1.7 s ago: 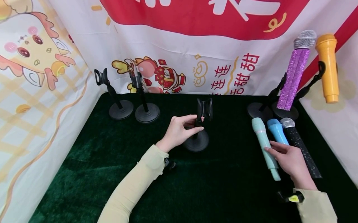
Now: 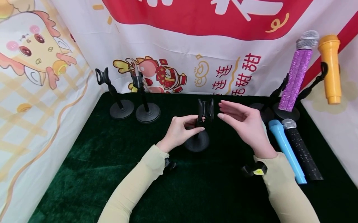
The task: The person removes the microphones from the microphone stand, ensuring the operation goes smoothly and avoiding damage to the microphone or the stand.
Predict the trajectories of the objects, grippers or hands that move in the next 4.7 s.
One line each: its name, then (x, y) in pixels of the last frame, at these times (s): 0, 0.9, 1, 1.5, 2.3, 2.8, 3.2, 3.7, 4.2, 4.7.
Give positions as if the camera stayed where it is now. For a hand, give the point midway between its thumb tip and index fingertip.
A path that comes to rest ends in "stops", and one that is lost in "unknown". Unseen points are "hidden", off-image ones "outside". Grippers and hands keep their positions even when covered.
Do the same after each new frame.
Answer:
right hand: (219, 108) (199, 105) (199, 105) (199, 106) (198, 109) (198, 111) (198, 112) (198, 113) stops

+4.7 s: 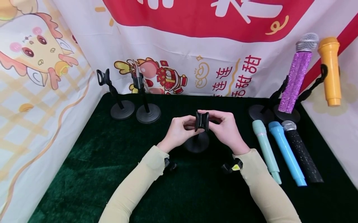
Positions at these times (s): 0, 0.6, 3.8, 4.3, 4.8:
black microphone stand: (200, 129) (200, 130) (173, 100) stops
left hand: (199, 124) (199, 125) (170, 92) (166, 96) (173, 108)
right hand: (197, 115) (216, 115) unknown

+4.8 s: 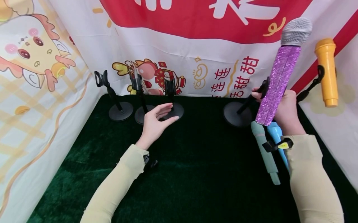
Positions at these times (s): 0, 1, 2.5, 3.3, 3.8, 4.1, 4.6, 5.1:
purple glitter microphone: hidden (214, 102) (203, 104) (203, 104) (203, 104) (203, 103) (204, 101) (204, 96)
left hand: (172, 110) (189, 123) (195, 121) stops

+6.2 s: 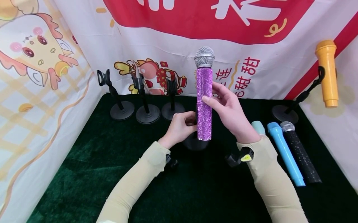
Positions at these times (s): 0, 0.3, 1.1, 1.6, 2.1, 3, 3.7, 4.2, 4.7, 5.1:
purple glitter microphone: (204, 94) (205, 92) (205, 86) (205, 81) (204, 78) (204, 71) (205, 66) (205, 65) (205, 63) (214, 54)
right hand: (202, 88) (203, 86) (203, 79) (202, 74) (201, 70) (201, 64) (202, 59) (201, 57) (202, 55) (213, 47)

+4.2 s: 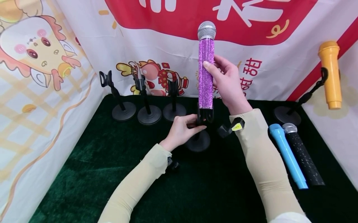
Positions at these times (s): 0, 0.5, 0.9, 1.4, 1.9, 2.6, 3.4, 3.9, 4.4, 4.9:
purple glitter microphone: (206, 66) (206, 64) (215, 55) (220, 59) (229, 73) (231, 94) (236, 113) (240, 121) (250, 123) (255, 132)
right hand: (203, 58) (204, 56) (214, 49) (219, 53) (227, 67) (229, 88) (235, 107) (239, 114) (248, 116) (253, 124)

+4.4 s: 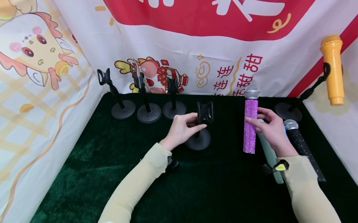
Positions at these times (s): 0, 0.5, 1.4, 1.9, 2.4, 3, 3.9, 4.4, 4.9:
purple glitter microphone: (251, 120) (256, 130) (251, 146) (251, 148) stops
right hand: (249, 113) (253, 121) (247, 137) (246, 139) (245, 139) (249, 135) (232, 110) (212, 109) (202, 106)

